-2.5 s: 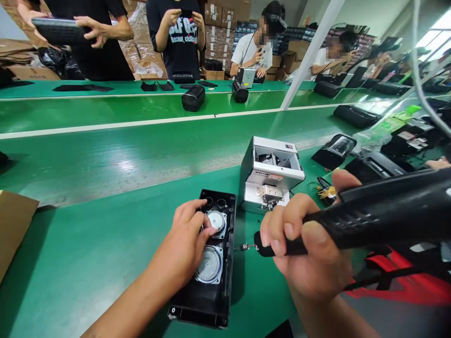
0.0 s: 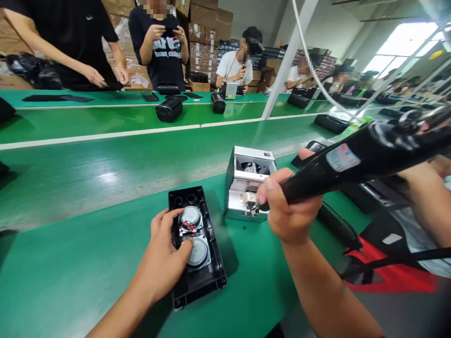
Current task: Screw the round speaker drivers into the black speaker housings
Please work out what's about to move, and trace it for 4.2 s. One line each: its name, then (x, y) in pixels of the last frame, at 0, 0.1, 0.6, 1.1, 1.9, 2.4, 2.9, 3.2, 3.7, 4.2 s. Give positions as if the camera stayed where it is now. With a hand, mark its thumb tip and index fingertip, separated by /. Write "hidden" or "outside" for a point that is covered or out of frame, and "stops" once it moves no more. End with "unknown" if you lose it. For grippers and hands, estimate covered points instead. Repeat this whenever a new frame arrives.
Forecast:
black electric screwdriver: (335, 164) (309, 158) (299, 230) (329, 224) (362, 231) (350, 243) (309, 247) (288, 243) (277, 236) (280, 238)
left hand: (187, 234)/(185, 214) (186, 237)/(184, 214) (187, 250)/(188, 218) (213, 266)/(219, 262) (213, 260)/(223, 257) (209, 260)/(226, 254) (190, 245)/(197, 222) (193, 239)/(196, 223) stops
right hand: (265, 179)/(291, 157) (261, 182)/(280, 157) (252, 237)/(278, 198) (274, 230)/(307, 185) (288, 233)/(322, 199) (281, 248)/(320, 207) (240, 256)/(265, 216) (234, 252)/(255, 212) (228, 246)/(250, 208) (220, 254)/(234, 227)

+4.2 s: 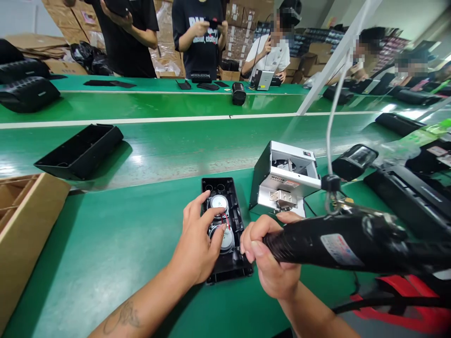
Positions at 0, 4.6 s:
black speaker housing: (225, 230) (231, 134)
left hand: (218, 224)/(224, 212) outside/(7, 160)
right hand: (253, 243)/(269, 221) (99, 287)/(110, 209)

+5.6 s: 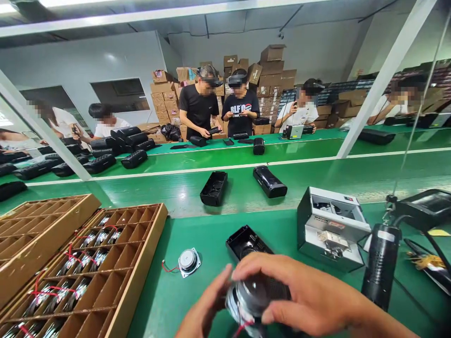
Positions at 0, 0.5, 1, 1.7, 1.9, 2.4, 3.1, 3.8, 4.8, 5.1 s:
black electric screwdriver: (381, 268) (381, 268) (381, 268) (381, 268) (381, 268) (381, 268) (381, 268) (423, 282) (422, 207) (346, 216)
black speaker housing: (250, 250) (250, 250) (258, 292) (254, 296) (255, 295) (256, 296) (260, 290) (255, 275) (287, 283) (283, 282)
round silver speaker driver: (252, 299) hidden hidden (248, 271) (249, 271) (249, 270) (247, 268) (250, 264) (275, 259) (273, 262)
right hand: (269, 323)/(238, 284) (276, 288)/(262, 262) (291, 335)/(273, 274) outside/(267, 292) outside/(268, 293) outside/(269, 293) outside/(273, 286) (386, 273)/(393, 265) (352, 214)/(377, 203) (324, 219)/(333, 215)

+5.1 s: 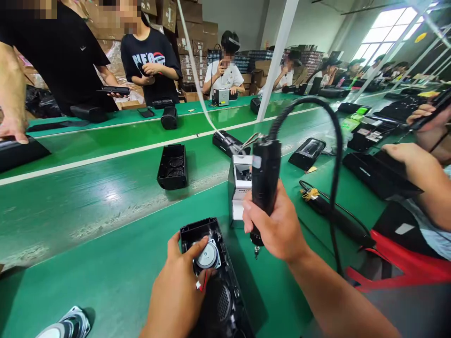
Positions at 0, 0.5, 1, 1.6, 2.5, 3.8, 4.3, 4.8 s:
black electric screwdriver: (264, 188) (237, 171) (229, 176) (216, 187) (322, 212) (287, 261) (310, 269) (334, 277)
black speaker housing: (215, 280) (217, 280) (218, 283) (217, 286) (219, 290) (222, 295) (216, 292) (216, 292)
left hand: (202, 263)/(203, 236) (207, 261)/(203, 239) (204, 261)/(202, 241) (202, 260)/(201, 244) (202, 267)/(208, 236) (203, 273)/(211, 237) (113, 328)/(107, 331) (74, 326)/(52, 329)
right hand: (243, 198)/(252, 190) (210, 200)/(223, 185) (205, 208)/(214, 187) (195, 214)/(208, 197) (276, 216)/(297, 176) (232, 261)/(249, 238) unknown

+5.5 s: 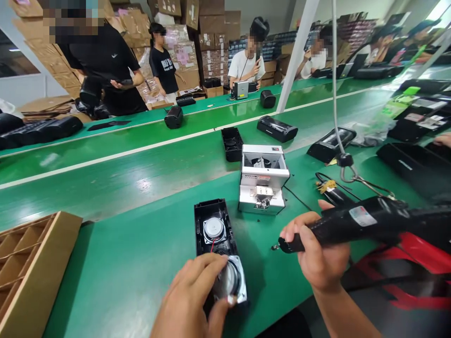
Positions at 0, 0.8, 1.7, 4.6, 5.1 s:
black electric screwdriver: (342, 225) (345, 234) (350, 237) (270, 174) (270, 177)
round silver speaker driver: (229, 279) (222, 265) (220, 264) hidden hidden
left hand: (218, 290)/(227, 261) (209, 276)/(222, 256) (209, 275)/(222, 258) unknown
right hand: (300, 222)/(315, 202) (298, 231)/(319, 208) (300, 232)/(320, 211) (237, 197)/(249, 172) (234, 200)/(251, 169)

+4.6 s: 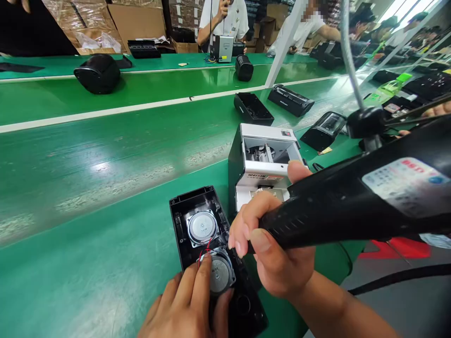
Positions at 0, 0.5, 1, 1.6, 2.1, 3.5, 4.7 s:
black electric screwdriver: (349, 202) (335, 202) hidden hidden hidden (310, 215) outside
black speaker housing: hidden hidden (216, 261) (216, 261) (216, 261) (216, 260) (212, 239)
round silver speaker driver: hidden hidden (218, 276) (221, 272) (219, 276) (221, 269) (218, 251)
right hand: (251, 234)/(286, 187) (243, 234)/(281, 178) unknown

